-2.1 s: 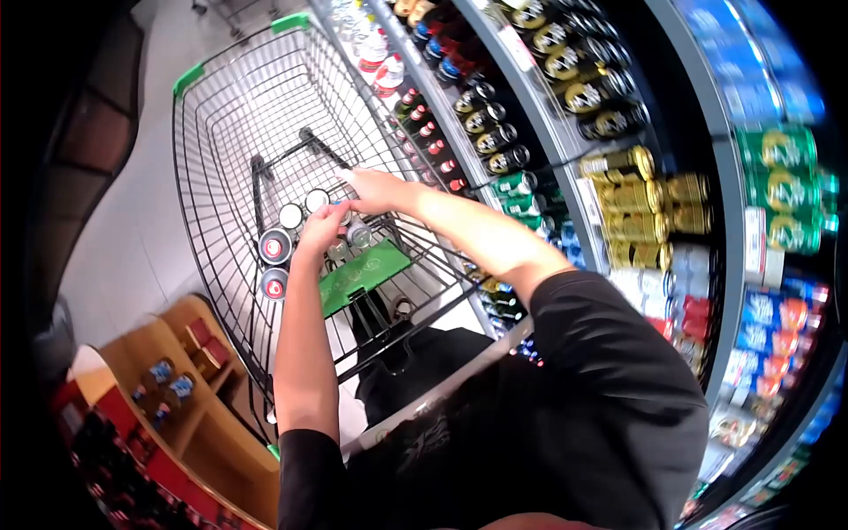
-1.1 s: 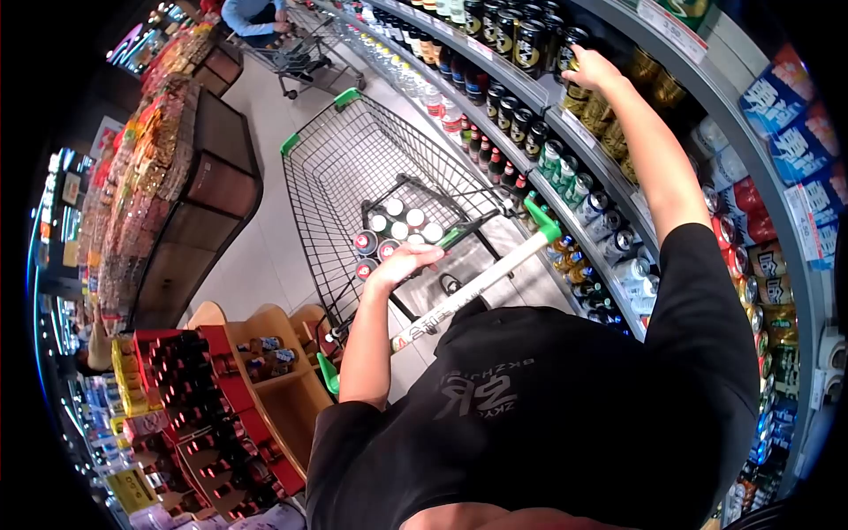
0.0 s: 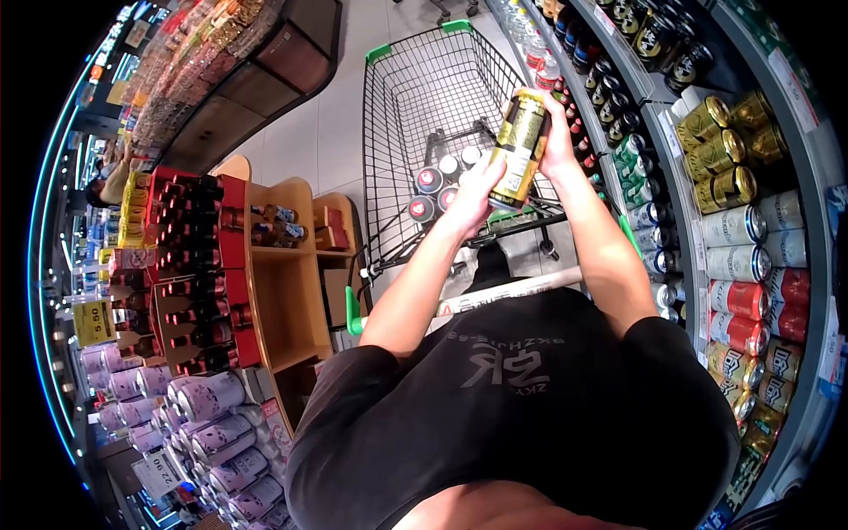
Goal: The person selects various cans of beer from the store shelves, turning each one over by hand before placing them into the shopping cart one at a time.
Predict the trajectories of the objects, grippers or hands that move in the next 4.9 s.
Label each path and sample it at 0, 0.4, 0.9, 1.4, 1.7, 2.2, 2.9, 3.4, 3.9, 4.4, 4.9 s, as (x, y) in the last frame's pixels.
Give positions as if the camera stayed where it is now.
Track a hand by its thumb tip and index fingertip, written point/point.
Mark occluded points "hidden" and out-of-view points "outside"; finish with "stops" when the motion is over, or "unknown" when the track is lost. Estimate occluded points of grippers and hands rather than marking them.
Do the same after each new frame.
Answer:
gold and black beer can: (518, 148) (529, 159) (521, 166) (514, 175) (512, 176) (502, 174) (511, 171) (514, 187) (524, 164) (551, 227) (551, 227)
left hand: (496, 155)/(520, 155) (519, 175)/(516, 165) (515, 178)/(531, 171) (482, 157)/(541, 179) (482, 159)/(522, 175) (461, 142)/(489, 162) (520, 190)/(520, 179) (499, 212)/(512, 219) (558, 199)/(562, 204) (563, 259)/(571, 234) (555, 294)/(574, 269)
right hand: (544, 92)/(513, 92) (554, 105)/(522, 114) (548, 111)/(512, 117) (545, 119)/(508, 121) (523, 124)/(515, 120) (513, 144)/(519, 147) (518, 178)/(513, 160) (517, 195)/(508, 172) (525, 162)/(526, 146) (747, 265)/(767, 250) (734, 218)/(766, 199)

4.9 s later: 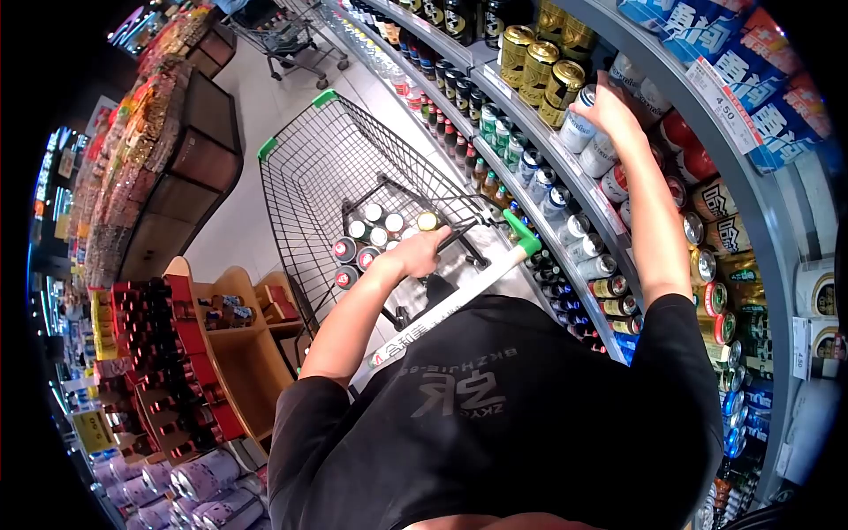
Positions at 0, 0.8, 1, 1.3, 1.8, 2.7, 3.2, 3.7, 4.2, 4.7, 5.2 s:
white beer can with blue rim: (582, 119) (479, 172) (406, 197) (411, 218) (418, 218) (426, 219) (407, 221) (413, 224) (387, 211) (421, 216) (428, 223)
left hand: (439, 259)/(448, 231) (455, 255)/(410, 196) (433, 248)/(418, 222) (382, 236)/(431, 233) (385, 239)/(411, 229) (451, 275)/(399, 228) (415, 254)/(412, 230) (392, 248)/(410, 231) (347, 221)/(347, 207) (424, 254)/(413, 226) (422, 267)/(426, 263)
right hand: (571, 106)/(597, 72) (468, 176)/(484, 88) (385, 189)/(394, 144) (421, 166)/(371, 187) (429, 158)/(382, 192) (441, 156)/(386, 180) (400, 195)/(387, 178) (405, 187)/(400, 175) (393, 200)/(398, 192) (422, 222)/(413, 204) (421, 229)/(411, 210)

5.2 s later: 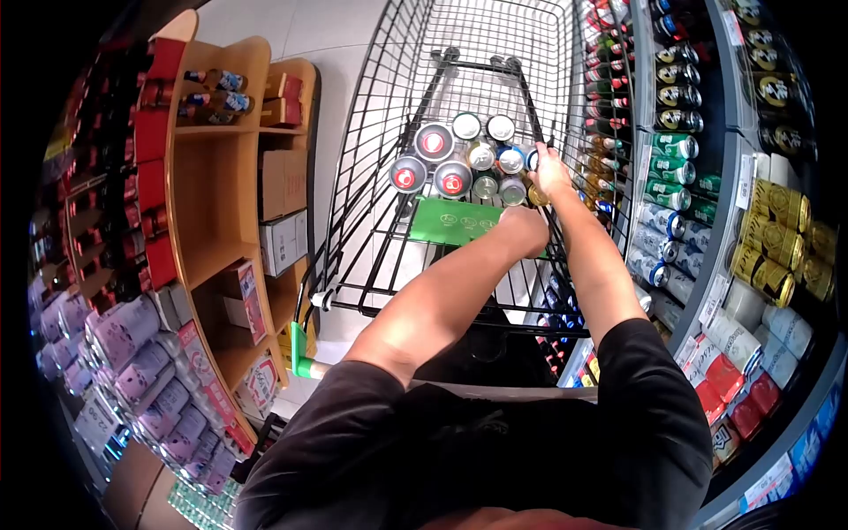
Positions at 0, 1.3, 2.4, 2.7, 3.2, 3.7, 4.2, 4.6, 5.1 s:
white beer can with blue rim: (535, 163) (521, 232) stops
red and white Budweiser can: (712, 368) (720, 367) (560, 349) (563, 325) (559, 344) (559, 342) (549, 313) (566, 224) (517, 183)
wire shopping cart with green corners: (470, 143) (502, 211) (460, 199) stops
left hand: (521, 248)/(524, 241) (542, 381)/(539, 366) (533, 419)/(569, 419) (545, 421)/(562, 395) (530, 434)/(568, 425) (534, 433)/(570, 427) (505, 396)/(532, 375) (538, 241)/(540, 215) (511, 279)/(515, 256)
right hand: (532, 173)/(539, 143) (722, 386)/(766, 389) (641, 410)/(597, 398) (637, 363)/(597, 339) (642, 409)/(606, 376) (647, 410)/(634, 373) (612, 423)/(610, 390) (591, 324)/(603, 280) (501, 209)/(518, 179)

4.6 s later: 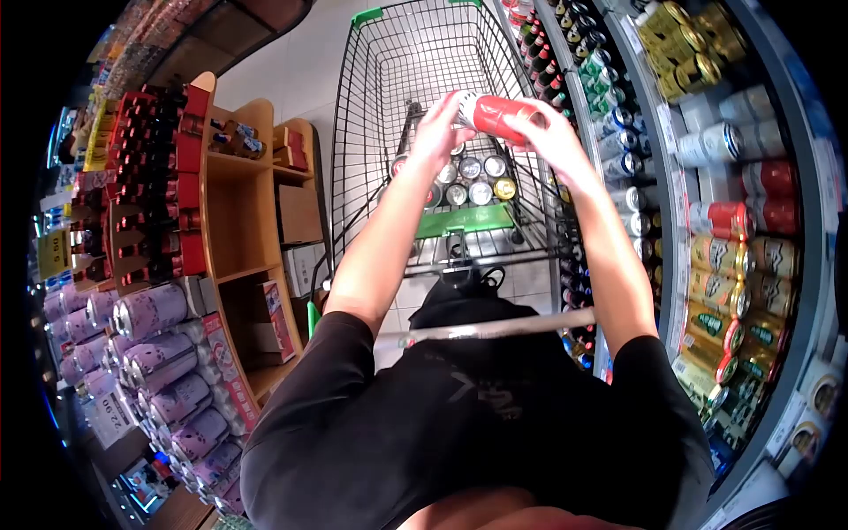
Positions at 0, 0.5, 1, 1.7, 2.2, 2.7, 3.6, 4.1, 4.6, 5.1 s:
red and white Budweiser can: (500, 118) (476, 143) (471, 144) (482, 210) stops
pale gold Harbin beer can: (721, 256) (721, 256) (721, 256) (721, 256) (716, 245) (732, 262) (517, 296) (529, 301) (537, 314) (529, 313)
wire shopping cart with green corners: (437, 148) (437, 148) (437, 148) (457, 173) (442, 202) (448, 216) (440, 214) stops
left hand: (455, 98)/(460, 96) (488, 195)/(488, 181) (476, 204)/(481, 203) (501, 275)/(518, 270) (506, 332)/(527, 319) (515, 353)/(531, 340) (476, 351)/(527, 344) (517, 375)/(535, 337) (534, 401)/(527, 332) (514, 396)/(532, 346)
right hand: (508, 117)/(514, 103) (466, 152)/(472, 127) (462, 154)/(466, 128) (613, 301)/(636, 276) (727, 259)/(765, 240) (743, 291)/(796, 267) (594, 307)/(518, 286) (593, 293)/(524, 278) (602, 330)/(540, 299) (580, 297)/(528, 277)

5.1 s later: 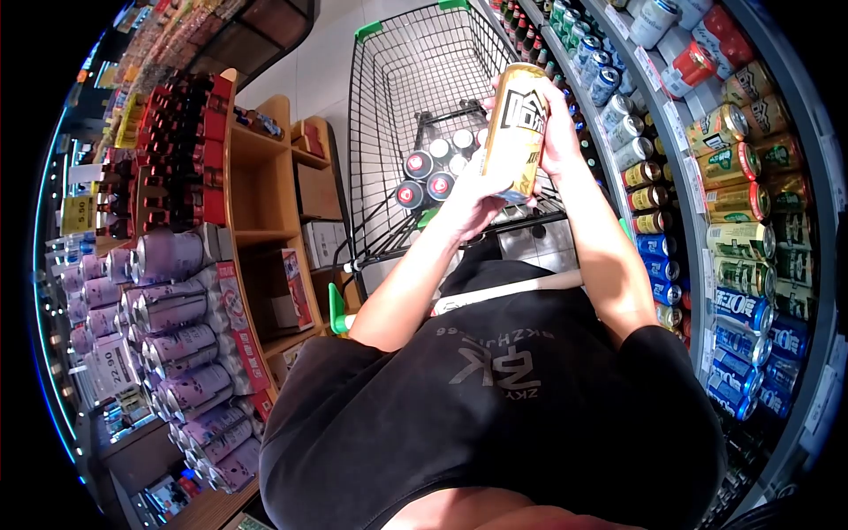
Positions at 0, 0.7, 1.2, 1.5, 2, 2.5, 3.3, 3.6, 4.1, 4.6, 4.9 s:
pale gold Harbin beer can: (515, 134) (514, 134) (476, 116) (481, 90) (495, 129) (494, 125) (527, 151) (527, 151) (527, 151) hidden hidden
gold beer can with green label and red rim: (727, 164) (727, 164) (727, 164) (727, 164) (727, 164) (727, 164) (727, 164) (725, 165) (735, 166) (615, 226) (542, 240)
left hand: (509, 173)/(521, 142) (485, 140)/(508, 134) (427, 93)/(442, 100) (466, 82)/(460, 87) (503, 166)/(488, 146) (498, 173)/(485, 160) (526, 268)/(549, 222) (529, 287)/(557, 248) (521, 311)/(569, 286) (563, 303)/(538, 229) (517, 276)/(565, 272)
right hand: (544, 77)/(496, 80) (547, 76)/(528, 78) (491, 116)/(495, 96) (486, 103)/(485, 70) (507, 135)/(494, 117) (500, 127)/(492, 114) (752, 213)/(777, 194) (734, 156)/(764, 127) (740, 163)/(776, 127) (660, 247)/(702, 171) (600, 222)/(544, 205)

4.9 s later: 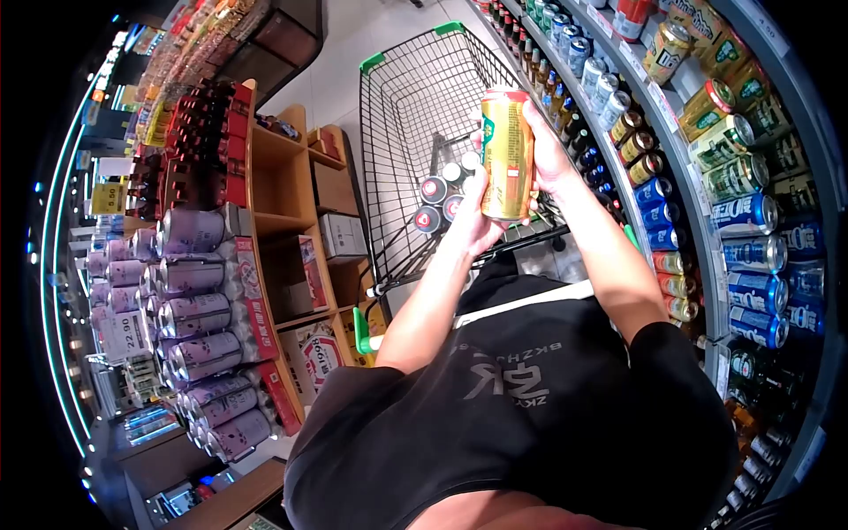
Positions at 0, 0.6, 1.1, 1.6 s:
gold beer can with green label and red rim: (506, 154) (514, 162) (523, 160) (523, 168)
right hand: (529, 99)/(484, 102) (531, 110)/(500, 107) (545, 105)/(522, 100) (552, 101)/(507, 109)

